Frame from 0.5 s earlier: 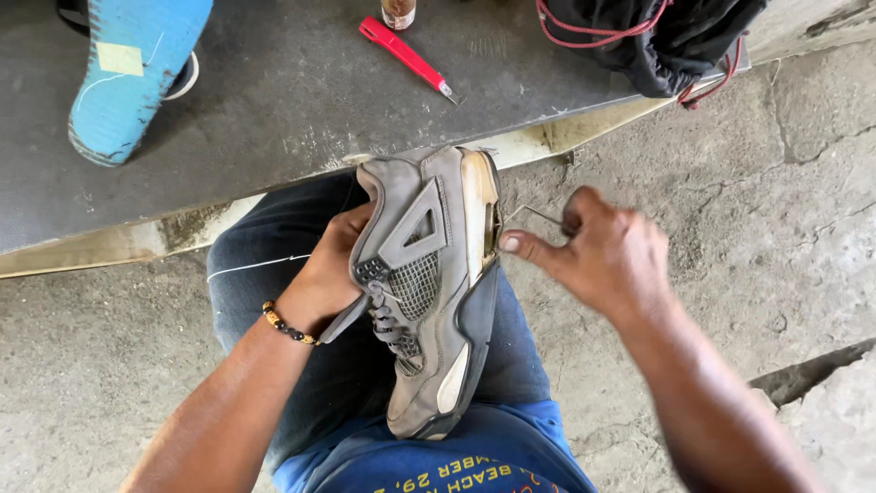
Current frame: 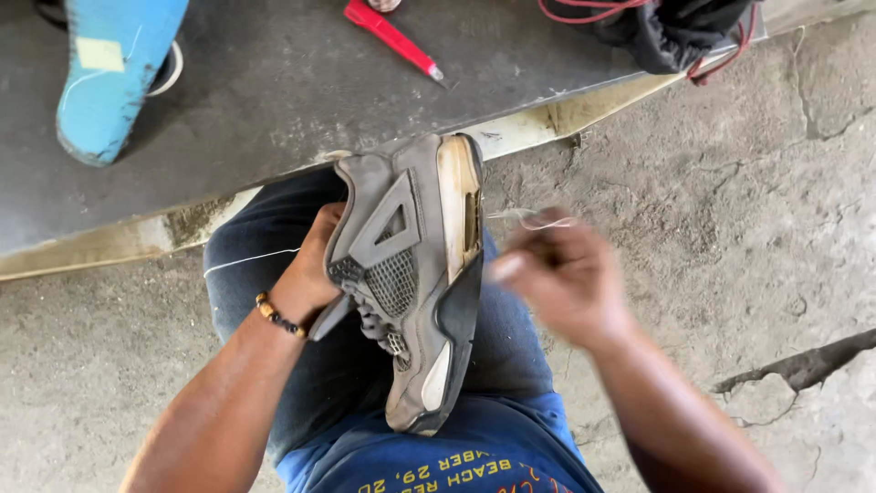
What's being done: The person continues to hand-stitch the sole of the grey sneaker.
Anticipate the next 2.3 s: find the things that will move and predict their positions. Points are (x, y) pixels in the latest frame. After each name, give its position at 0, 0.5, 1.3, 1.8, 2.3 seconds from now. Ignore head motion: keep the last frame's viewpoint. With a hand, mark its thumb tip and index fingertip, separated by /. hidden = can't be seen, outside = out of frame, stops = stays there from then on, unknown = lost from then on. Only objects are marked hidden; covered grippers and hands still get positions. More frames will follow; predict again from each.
metal stitching awl: (537, 233) (500, 226) (506, 211) (513, 228) hidden
white stitching thread: (509, 214) (483, 217) (477, 207) (477, 219) (539, 199)
left hand: (394, 263)/(378, 260) (327, 218)/(310, 195) (376, 274)/(383, 245) (374, 276)/(380, 249) (246, 224)/(247, 237)
right hand: (515, 261)/(528, 255) (507, 259)/(494, 254) (522, 230)/(510, 216) (535, 242)/(519, 236) (673, 261)/(719, 178)

